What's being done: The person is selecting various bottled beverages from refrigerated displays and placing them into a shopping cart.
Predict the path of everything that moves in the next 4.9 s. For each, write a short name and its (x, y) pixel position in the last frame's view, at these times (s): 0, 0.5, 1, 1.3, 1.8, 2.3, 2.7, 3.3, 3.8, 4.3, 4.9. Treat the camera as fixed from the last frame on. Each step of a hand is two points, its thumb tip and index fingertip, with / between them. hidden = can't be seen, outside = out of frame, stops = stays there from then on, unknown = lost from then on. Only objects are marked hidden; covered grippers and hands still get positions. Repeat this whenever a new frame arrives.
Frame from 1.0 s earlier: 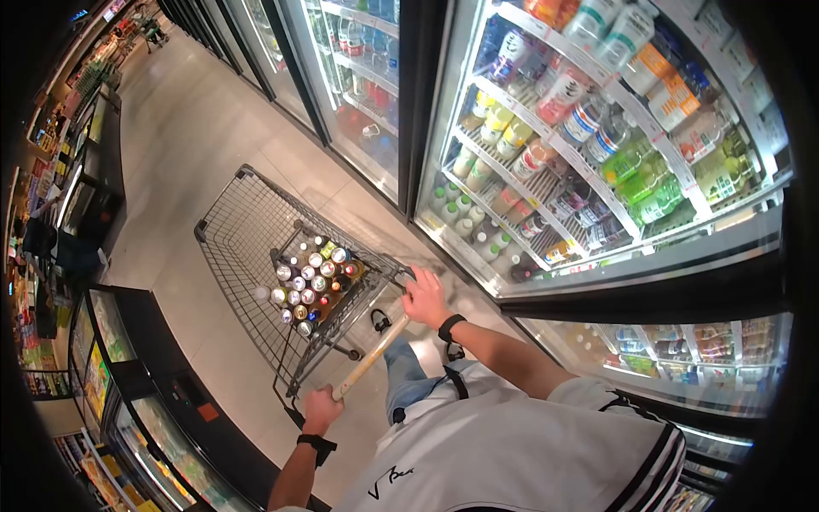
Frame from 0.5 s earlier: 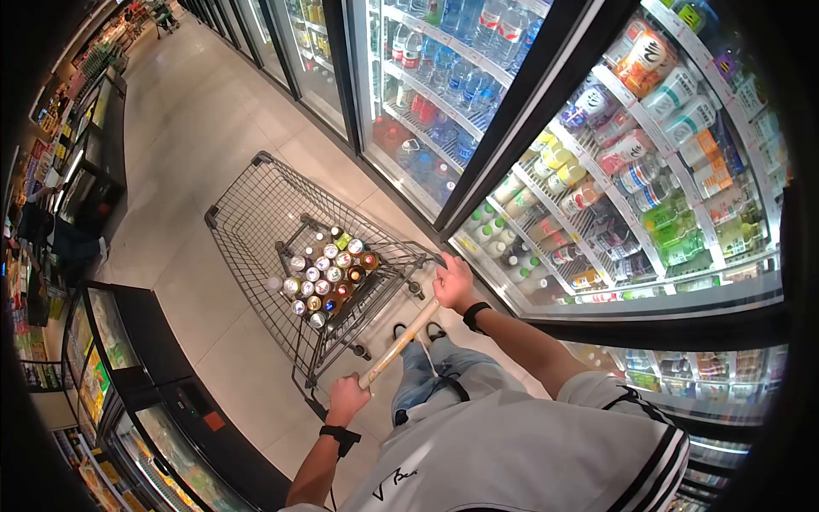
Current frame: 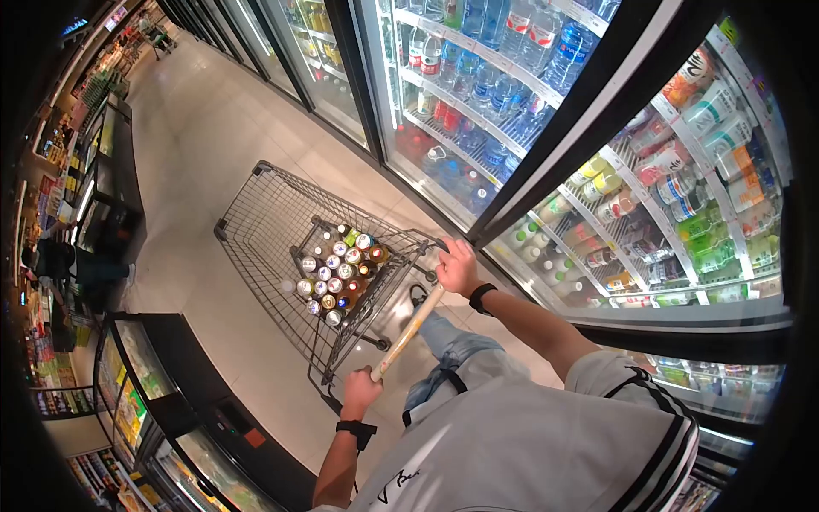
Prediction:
wire shopping cart with drinks: (324, 271) (285, 212) (248, 174) (227, 154) (209, 132) (205, 109) (206, 85) (199, 67) (189, 60) stops
black-framed glass fridge door: (324, 64) (324, 64) (324, 64) (324, 64) (324, 64) (324, 64) (324, 64) (324, 64) (324, 64) (324, 64) (354, 12)
left hand: (377, 375)/(370, 372) (323, 323)/(318, 321) (268, 274)/(263, 274) (242, 249)/(238, 248) (217, 208)/(215, 208) (212, 169)/(211, 170) (208, 139)/(207, 141) (194, 113)/(193, 115) (182, 97)/(182, 100) (178, 93)/(177, 96) (180, 91)/(181, 92)
right hand: (442, 262)/(444, 257) (381, 206)/(385, 201) (328, 171)/(333, 168) (299, 151)/(303, 149) (272, 120)/(278, 117) (264, 87)/(267, 86) (257, 65)/(260, 64) (237, 50)/(240, 49) (223, 46)/(226, 46) (217, 40)/(219, 39) outside

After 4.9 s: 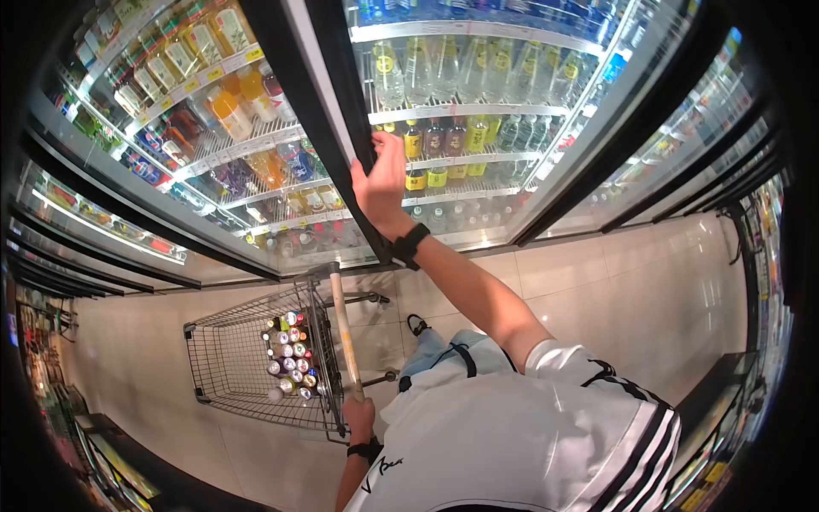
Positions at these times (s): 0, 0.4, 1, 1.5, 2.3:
wire shopping cart with drinks: (279, 356) (286, 372) (294, 371) (295, 380) (294, 393)
black-framed glass fridge door: (476, 118) (466, 114) (480, 110) (471, 143) (631, 212)
left hand: (367, 397)/(362, 395) (364, 393)/(357, 387) (360, 380)/(355, 376) (362, 381)/(353, 377) (370, 386)/(357, 382)
right hand: (357, 162)/(370, 138) (373, 159)/(373, 145) (404, 250)/(412, 236) (476, 360)/(483, 346) (575, 418)/(578, 415)

